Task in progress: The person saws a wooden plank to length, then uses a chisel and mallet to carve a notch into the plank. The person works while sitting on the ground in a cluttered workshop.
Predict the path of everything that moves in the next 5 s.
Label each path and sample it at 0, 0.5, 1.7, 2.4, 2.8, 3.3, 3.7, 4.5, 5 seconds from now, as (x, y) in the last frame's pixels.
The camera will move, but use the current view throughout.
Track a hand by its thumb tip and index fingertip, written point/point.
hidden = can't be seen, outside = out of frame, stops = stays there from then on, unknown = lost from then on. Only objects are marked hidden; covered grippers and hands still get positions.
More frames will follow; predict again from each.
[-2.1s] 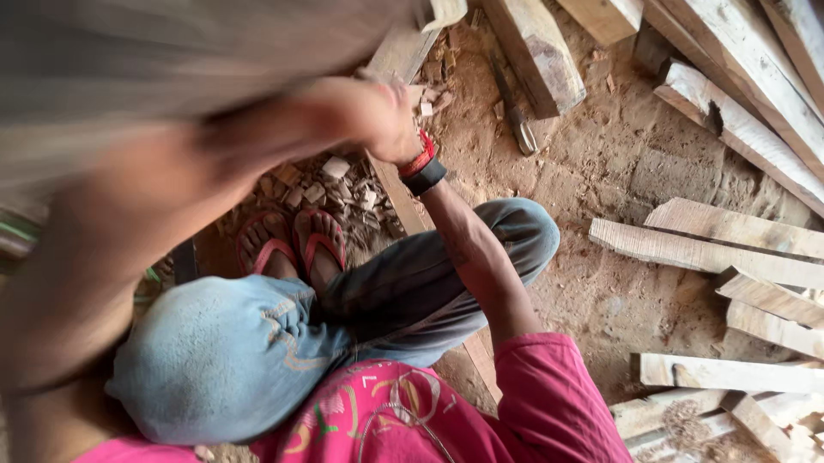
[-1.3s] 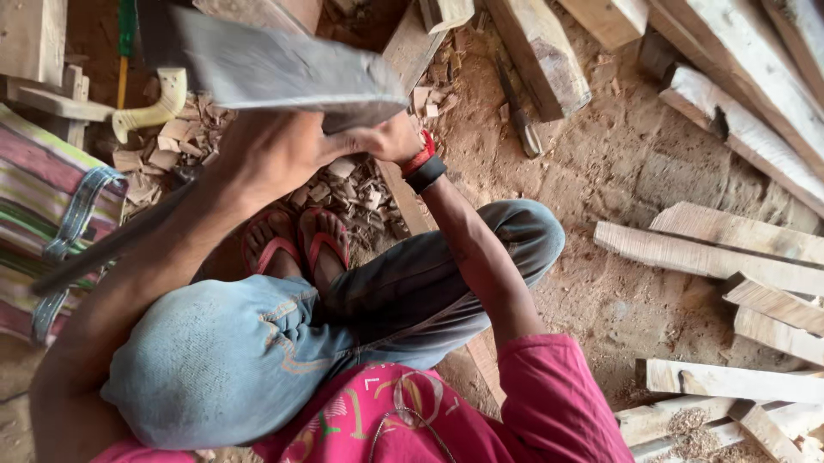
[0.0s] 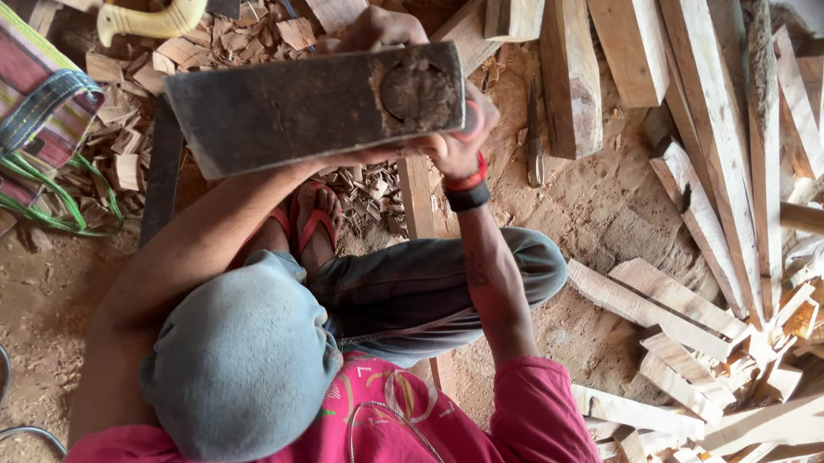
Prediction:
steel adze hammer with dark handle: (315, 109) (382, 84) (404, 94) (336, 62) (348, 78) (423, 85) (425, 78) (429, 132) (432, 121)
orange-handled chisel: (471, 118) hidden hidden (536, 118) (483, 131) hidden hidden hidden hidden
left hand: (426, 165)/(412, 90) (459, 177)/(461, 108) (457, 138)/(441, 103) (447, 139)/(446, 86) (458, 143)/(453, 71) (466, 158)/(447, 106) (453, 151)/(427, 110) (459, 147)/(433, 100) (459, 141)/(447, 104)
right hand: (425, 119)/(457, 94) (407, 108)/(418, 70) (388, 87)/(387, 65) (504, 99)/(510, 100) (444, 128)/(468, 111) (419, 131)/(436, 106) (409, 127)/(427, 94) (416, 141)/(436, 91) (415, 133)/(428, 69)

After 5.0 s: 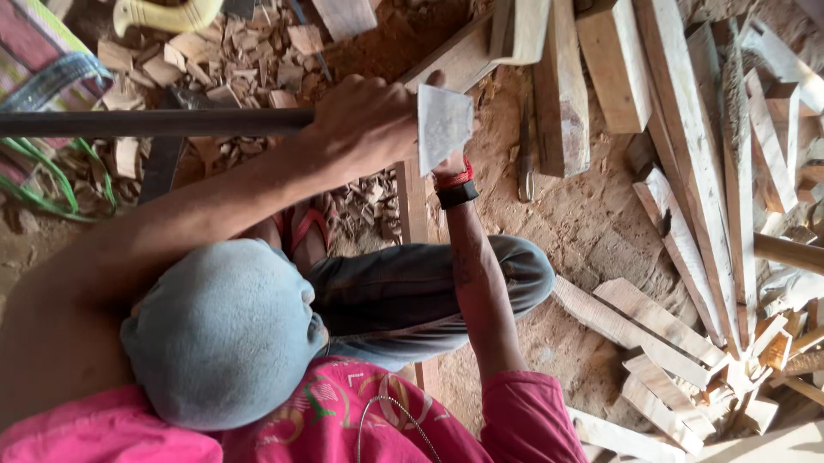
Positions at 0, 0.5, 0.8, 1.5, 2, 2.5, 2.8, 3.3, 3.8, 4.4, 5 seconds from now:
steel adze hammer with dark handle: (431, 126) (342, 81) (305, 62) (286, 57) (388, 66) (411, 67) (401, 22) (490, 63) (417, 53) (432, 123) (421, 80)
orange-handled chisel: hidden (546, 85) (496, 115) (474, 130) (446, 121) (422, 114) (409, 109) (402, 114) (395, 113) (395, 120) (396, 127)
left hand: (457, 146)/(447, 112) (438, 163)/(449, 96) (407, 150)/(412, 120) (385, 146)/(386, 116) (464, 171)/(435, 96) (488, 167)/(482, 108) (467, 176)/(455, 98) (554, 200)/(539, 111) (504, 184)/(473, 102) (486, 198)/(457, 123) (453, 190)/(435, 115)
right hand: (414, 139)/(429, 81) (529, 88)/(550, 62) (485, 94)/(494, 96) (457, 110)/(468, 121) (407, 125)/(432, 95) (393, 119)/(431, 69) (385, 128)/(398, 86) (371, 130)/(403, 66) (358, 127)/(404, 66) (363, 129)/(392, 88) (378, 151)/(378, 117)

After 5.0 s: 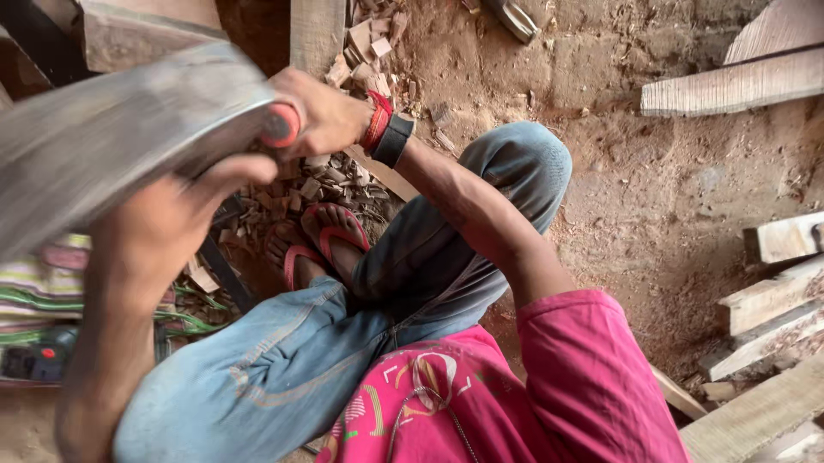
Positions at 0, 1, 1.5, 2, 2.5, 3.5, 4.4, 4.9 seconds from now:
steel adze hammer with dark handle: (129, 141) (132, 180) (112, 198) (107, 211) (111, 194) (105, 193) (22, 171) outside
orange-handled chisel: (279, 125) (269, 144) (268, 144) (296, 54) (329, 39) (338, 48) (312, 100) (298, 116)
left hand: (267, 195)/(231, 120) (266, 209)/(230, 134) (264, 203)/(206, 135) (259, 208)/(217, 156) (119, 157)/(177, 135) (236, 176)/(219, 133) (213, 222)/(187, 149) (216, 216)/(161, 135)
right hand: (282, 162)/(259, 132) (265, 176)/(249, 147) (277, 174)/(264, 151) (270, 85)/(273, 59) (291, 37)/(325, 34) (301, 49)/(327, 49) (295, 145)/(281, 55) (297, 147)/(278, 94)

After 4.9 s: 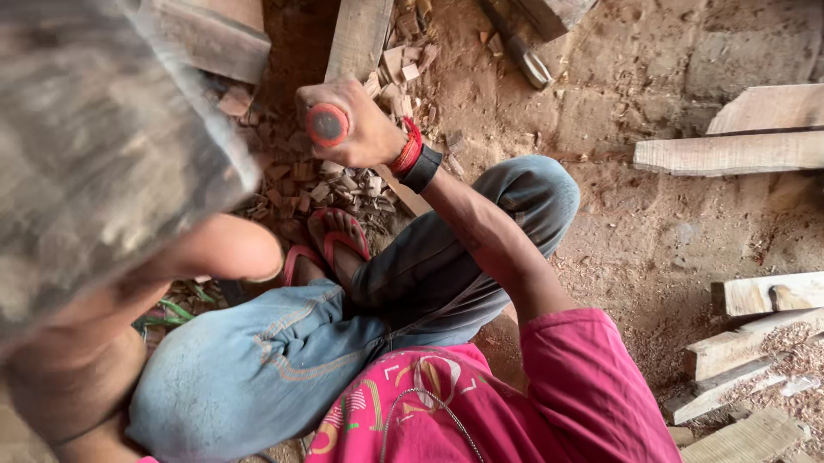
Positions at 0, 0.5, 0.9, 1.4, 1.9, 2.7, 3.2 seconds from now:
steel adze hammer with dark handle: (103, 161) (147, 228) (162, 167) (151, 152) (182, 197) (152, 189) (172, 236)
orange-handled chisel: (326, 125) (325, 129) (328, 130) (332, 130) (362, 96) (413, 37) (441, 79)
left hand: (291, 200)/(245, 121) (309, 189)/(268, 109) (318, 180)/(275, 102) (303, 180)/(261, 98) (335, 170)/(306, 111) (263, 178)/(241, 128) (284, 222)/(249, 170)
right hand: (321, 153)/(312, 102) (334, 166)/(293, 108) (327, 160)/(292, 102) (330, 166)/(306, 124) (332, 162)/(296, 91) outside (568, 68)/(571, 36)

